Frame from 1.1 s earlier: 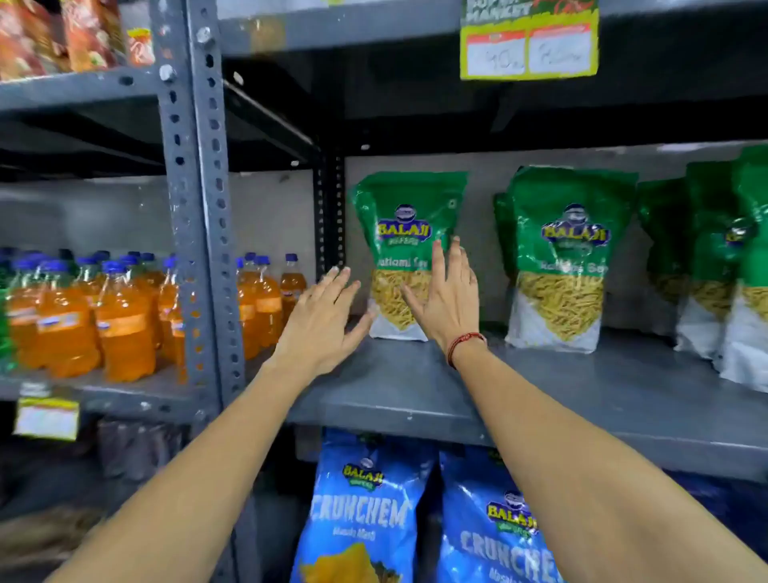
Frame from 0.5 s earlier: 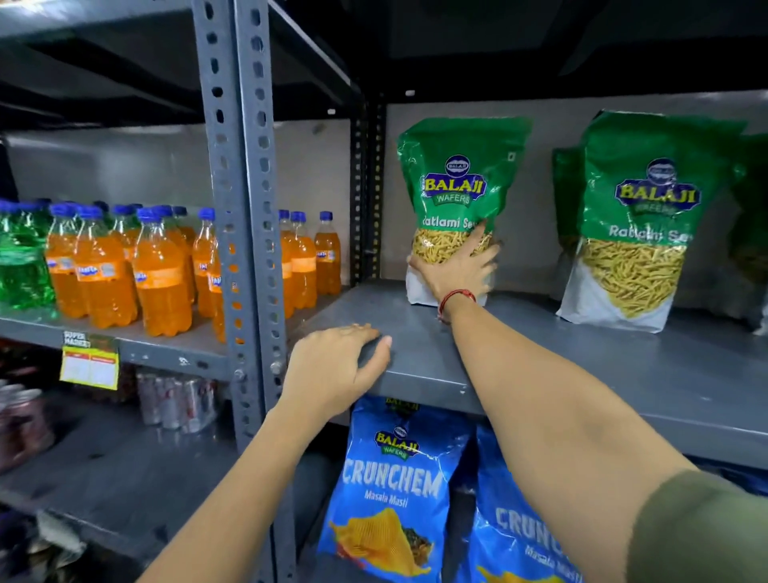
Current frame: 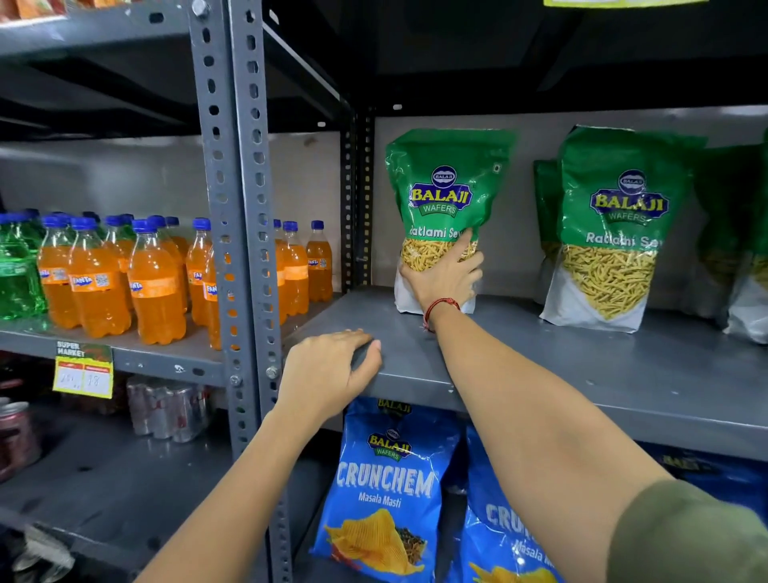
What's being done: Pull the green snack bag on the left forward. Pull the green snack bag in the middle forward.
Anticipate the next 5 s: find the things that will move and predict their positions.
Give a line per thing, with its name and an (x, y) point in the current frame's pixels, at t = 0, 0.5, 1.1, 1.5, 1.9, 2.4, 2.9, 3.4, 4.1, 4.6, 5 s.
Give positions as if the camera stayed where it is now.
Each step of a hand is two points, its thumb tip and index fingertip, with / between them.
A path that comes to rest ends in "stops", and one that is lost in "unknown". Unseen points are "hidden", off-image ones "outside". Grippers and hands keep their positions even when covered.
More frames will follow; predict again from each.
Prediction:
green Balaji Ratlami Sev snack bag: (618, 228) (618, 228) (618, 228) (618, 228) (618, 228) (618, 228) (618, 228) (618, 228) (623, 228) (620, 228) (644, 229)
left hand: (378, 340)/(372, 346) (373, 347)/(364, 352) (379, 371)/(354, 350) (390, 389)/(357, 352) (388, 388)/(360, 351) (389, 388)/(359, 346) (390, 389)/(356, 350) (416, 382)/(390, 358) (620, 391)/(568, 375) (611, 393)/(566, 383) (617, 393)/(568, 381)
right hand: (400, 262)/(470, 233) (391, 274)/(474, 237) (382, 291)/(488, 242) (378, 303)/(495, 244) (406, 324)/(516, 244) (398, 324)/(480, 257) (399, 318)/(479, 256) (457, 302)/(535, 239) (573, 284)/(652, 243) (560, 283)/(653, 239) (575, 287)/(682, 241)

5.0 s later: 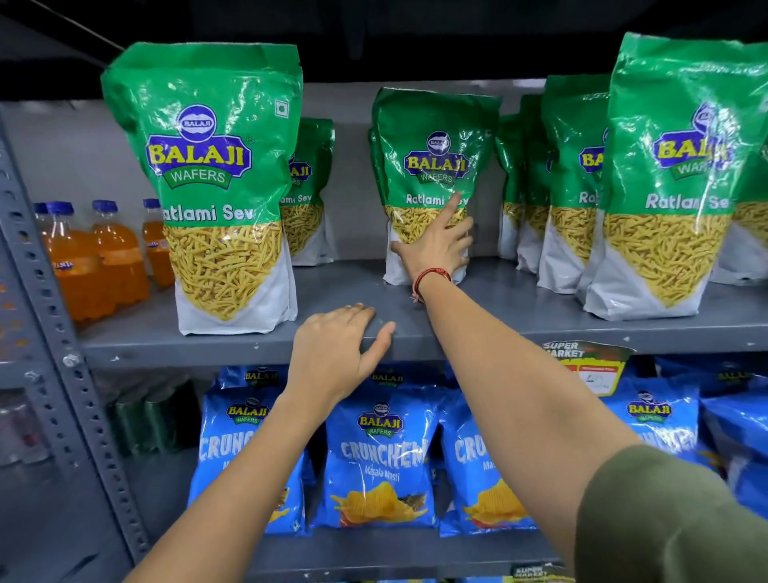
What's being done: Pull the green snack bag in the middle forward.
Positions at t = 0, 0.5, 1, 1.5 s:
green Balaji Ratlami Sev snack bag: (433, 187) (441, 188) (449, 185) (451, 187)
left hand: (391, 325)/(370, 323) (396, 333)/(364, 334) (402, 338)/(365, 328) (397, 329)/(365, 319)
right hand: (389, 243)/(462, 196) (393, 256)/(480, 199) (395, 265)/(496, 199) (395, 265)/(496, 198)

